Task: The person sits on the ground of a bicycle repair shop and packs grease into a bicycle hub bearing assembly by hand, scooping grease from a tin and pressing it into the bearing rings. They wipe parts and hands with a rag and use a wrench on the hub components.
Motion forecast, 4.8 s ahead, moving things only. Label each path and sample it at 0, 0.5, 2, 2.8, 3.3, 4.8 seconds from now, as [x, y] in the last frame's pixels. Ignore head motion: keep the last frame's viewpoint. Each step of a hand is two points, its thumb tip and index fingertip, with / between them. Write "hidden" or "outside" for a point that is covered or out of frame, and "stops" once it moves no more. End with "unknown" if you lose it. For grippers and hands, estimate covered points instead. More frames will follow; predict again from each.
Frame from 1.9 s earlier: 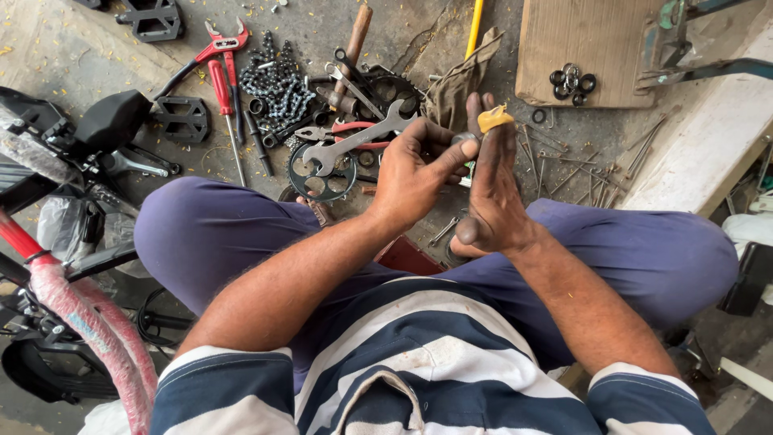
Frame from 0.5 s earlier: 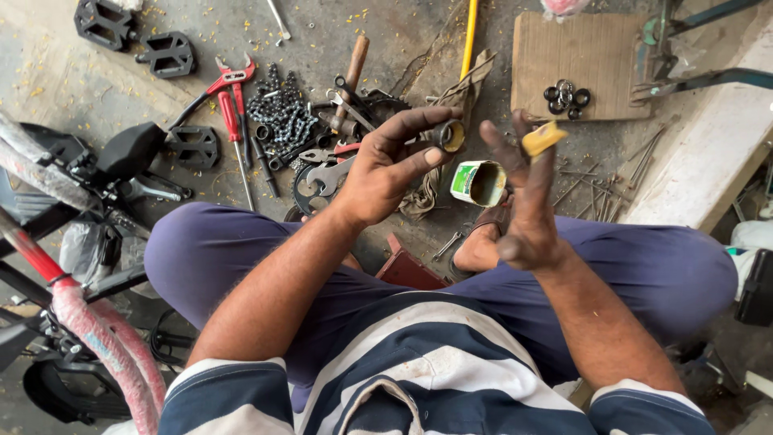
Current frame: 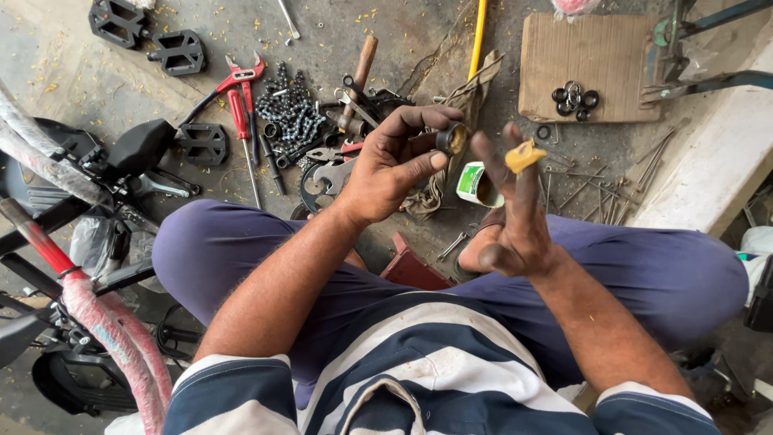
black bearing cup: [452, 139] [461, 149] [454, 146] [468, 154] [454, 153] [547, 72]
left hand: [441, 159]/[441, 123] [444, 163]/[453, 125] [445, 161]/[449, 127] [460, 175]/[461, 135] [464, 170]/[463, 141] [418, 104]/[401, 103]
right hand: [480, 260]/[512, 147] [483, 252]/[535, 146] [511, 236]/[552, 125] [528, 255]/[573, 161] outside unknown

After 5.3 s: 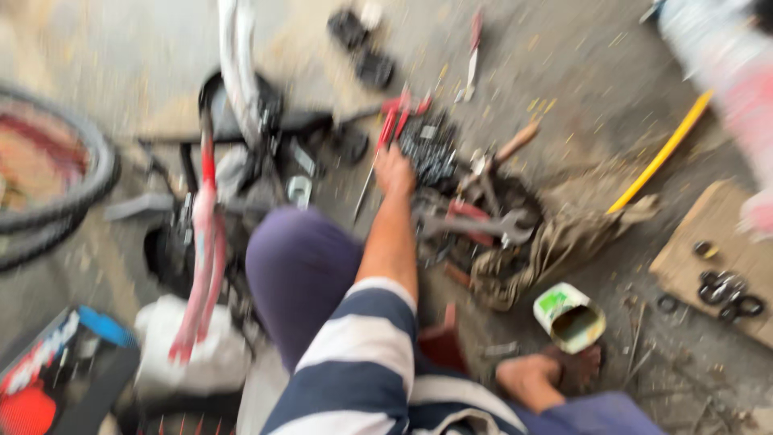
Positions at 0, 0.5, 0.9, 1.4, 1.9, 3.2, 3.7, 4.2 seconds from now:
black bearing cup: [433, 154] [465, 136] [496, 118] [556, 290] [549, 306] [537, 313] [540, 317] [531, 321]
left hand: [402, 151]/[395, 134] [407, 132]/[402, 128] [516, 84]/[520, 84] [520, 251]/[543, 228] [535, 276]/[556, 260] [520, 305]/[550, 270] [523, 313]/[550, 282] [519, 314]/[544, 287]

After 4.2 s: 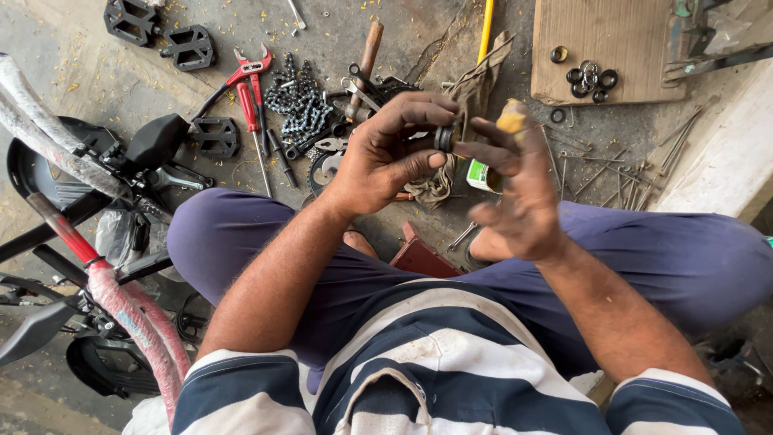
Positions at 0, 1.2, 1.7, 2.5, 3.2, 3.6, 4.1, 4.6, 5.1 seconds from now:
black bearing cup: [444, 139] [453, 148] [450, 139] [447, 147] [459, 148] [453, 143] [453, 144] stops
left hand: [442, 160]/[446, 122] [444, 167]/[453, 141] [443, 169]/[443, 99] [445, 171]/[454, 127] [447, 166]/[458, 135] [441, 160]/[452, 126] [444, 166]/[456, 142] [443, 154]/[462, 124] [442, 155]/[462, 125]
right hand: [467, 219]/[523, 111] [470, 198]/[513, 127] [467, 225]/[520, 129] [461, 196]/[510, 133] [478, 205]/[478, 154] [477, 202]/[473, 163] [471, 216]/[501, 134] [482, 187]/[510, 145] [471, 195]/[503, 140]

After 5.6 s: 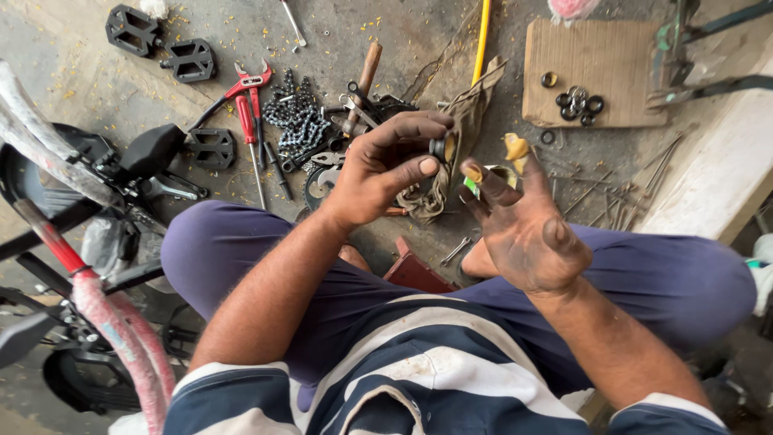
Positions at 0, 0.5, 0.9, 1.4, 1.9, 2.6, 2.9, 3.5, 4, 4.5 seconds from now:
black bearing cup: [443, 149] [442, 152] [437, 158] [447, 174] [447, 177] [465, 192] [500, 180] [552, 104] stops
left hand: [433, 166]/[441, 132] [429, 151]/[451, 118] [427, 149]/[446, 140] [440, 165]/[460, 158] [444, 196]/[450, 166] [448, 203]/[451, 142] [428, 153]/[419, 126] [396, 129]/[385, 125] [298, 107]/[288, 111] [332, 132]/[327, 125]
right hand: [550, 230]/[512, 144] [480, 245]/[547, 138] [430, 220]/[465, 186] [451, 226]/[504, 161] [463, 251]/[498, 147] [464, 217]/[526, 139] [495, 190]/[505, 117] [553, 101]/[572, 54] [580, 182]/[579, 137] [569, 219]/[593, 122]

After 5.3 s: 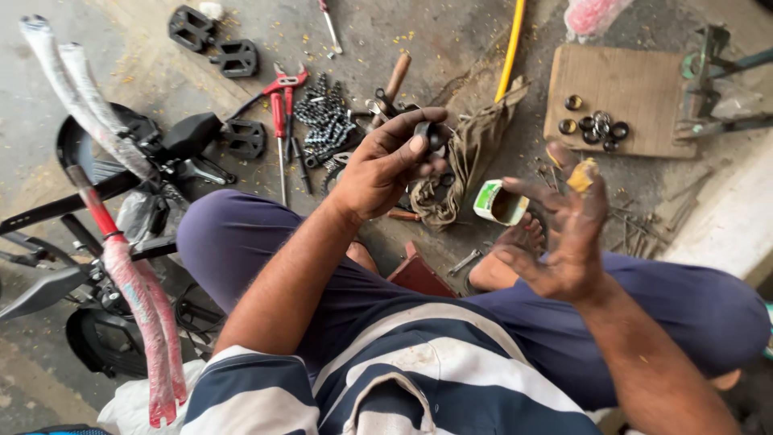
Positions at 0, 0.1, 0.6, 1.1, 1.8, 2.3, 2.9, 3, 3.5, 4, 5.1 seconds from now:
black bearing cup: [429, 135] [438, 152] [447, 164] [448, 165] [451, 166] [450, 175] [444, 174] [447, 173] [451, 176] [446, 170] [446, 169]
left hand: [417, 136]/[439, 115] [423, 138]/[454, 139] [446, 180]/[458, 153] [443, 184]/[445, 148] [445, 183]/[450, 149] [443, 191]/[459, 161] [437, 195]/[437, 160] [439, 195]/[436, 160] [439, 193]/[443, 171] [441, 194]/[437, 158] [441, 193]/[436, 158]
right hand: [499, 253]/[592, 167] [477, 250]/[574, 177] [476, 207]/[517, 143] [426, 237]/[479, 188] [478, 199]/[464, 165] [461, 218]/[492, 178] [464, 240]/[515, 169] [447, 236]/[499, 172] [456, 215]/[489, 171] [441, 232]/[487, 178] [470, 217]/[464, 188]

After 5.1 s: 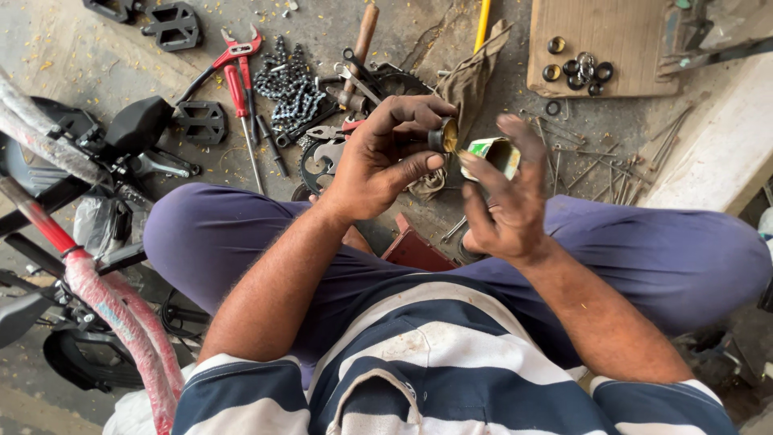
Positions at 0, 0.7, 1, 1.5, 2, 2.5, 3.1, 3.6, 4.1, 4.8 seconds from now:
left hand: [440, 163]/[433, 125] [441, 172]/[443, 133] [438, 165]/[435, 125] [438, 167]/[441, 137] [436, 163]/[431, 137] [435, 165]/[435, 137] [440, 166]/[442, 136] [437, 165]/[444, 137] [436, 159]/[439, 133] [437, 153]/[449, 124]
right hand: [471, 185]/[467, 156] [475, 217]/[519, 124] [452, 200]/[488, 156] [468, 215]/[494, 125] [460, 204]/[478, 154] [464, 212]/[460, 156] [473, 174]/[463, 143] [456, 205]/[492, 138] [451, 180]/[460, 165] [448, 212]/[493, 123]

